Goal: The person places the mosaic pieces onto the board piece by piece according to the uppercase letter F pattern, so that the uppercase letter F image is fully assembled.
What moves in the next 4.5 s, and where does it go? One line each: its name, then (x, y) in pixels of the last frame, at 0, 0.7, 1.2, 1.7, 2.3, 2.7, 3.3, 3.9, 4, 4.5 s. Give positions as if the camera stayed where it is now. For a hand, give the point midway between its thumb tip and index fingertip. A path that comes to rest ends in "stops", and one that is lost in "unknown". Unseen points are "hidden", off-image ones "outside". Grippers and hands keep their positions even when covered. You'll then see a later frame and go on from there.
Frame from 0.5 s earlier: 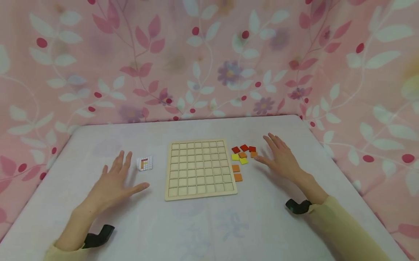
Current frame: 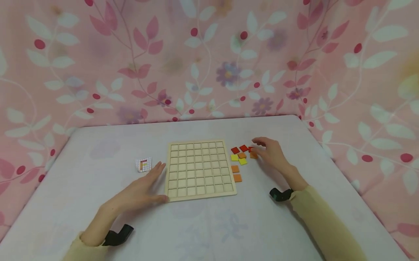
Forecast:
red square tile: (251, 149) (252, 149) (251, 148) (253, 147) (254, 147) (249, 143) (229, 142) (208, 142) (207, 143) (207, 146)
right hand: (252, 145) (254, 148) (252, 149) (255, 148) (256, 148) (251, 144) (231, 142) (210, 141) (208, 142) (207, 145)

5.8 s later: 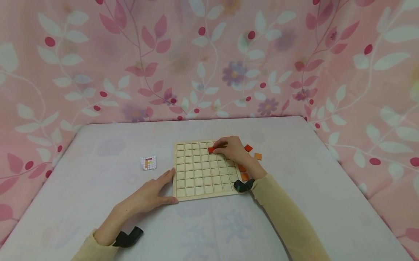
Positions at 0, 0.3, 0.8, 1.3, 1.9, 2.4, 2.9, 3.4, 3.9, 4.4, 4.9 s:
right hand: (212, 149) (212, 150) (211, 150) (212, 148) (233, 139) (249, 142) (251, 146) stops

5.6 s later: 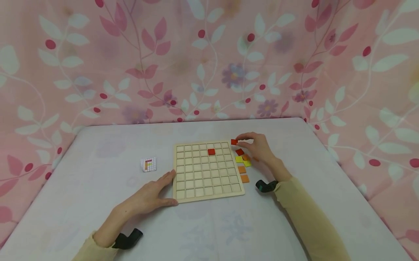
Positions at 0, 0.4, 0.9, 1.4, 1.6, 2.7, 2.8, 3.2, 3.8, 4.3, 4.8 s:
red square tile: (234, 142) (217, 143) (207, 144) (204, 147) (204, 148) (204, 152) stops
right hand: (236, 142) (219, 142) (208, 144) (205, 146) (205, 147) (204, 151) (204, 151) (204, 151) (204, 152) (204, 152) (216, 139)

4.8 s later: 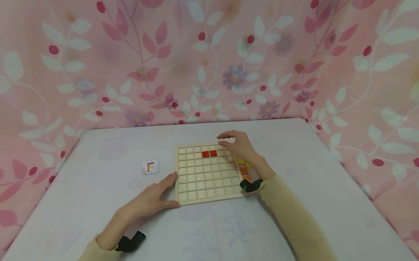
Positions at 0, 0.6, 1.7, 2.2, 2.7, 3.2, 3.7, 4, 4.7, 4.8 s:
red square tile: (241, 153) (241, 153) (242, 152) (243, 151) (243, 150) (243, 150) (234, 146) (222, 146) (200, 149) (197, 150)
right hand: (217, 141) (241, 147) (244, 153) (245, 152) (245, 151) (245, 151) (236, 147) (223, 147) (201, 150) (198, 150)

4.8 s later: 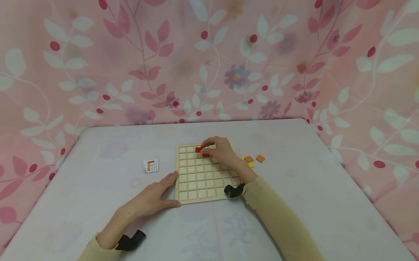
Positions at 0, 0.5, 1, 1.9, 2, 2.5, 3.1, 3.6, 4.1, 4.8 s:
right hand: (199, 150) (197, 152) (198, 153) (198, 153) (198, 153) (198, 153) (198, 153) (216, 147) (246, 150) (250, 157)

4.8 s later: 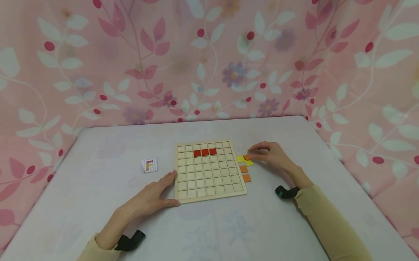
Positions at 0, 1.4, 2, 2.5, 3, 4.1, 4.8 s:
orange square tile: (247, 157) (248, 155) (249, 154) (237, 147) (208, 147) (197, 159) (198, 160)
right hand: (249, 155) (250, 155) (250, 155) (237, 147) (208, 148) (197, 159) (198, 160)

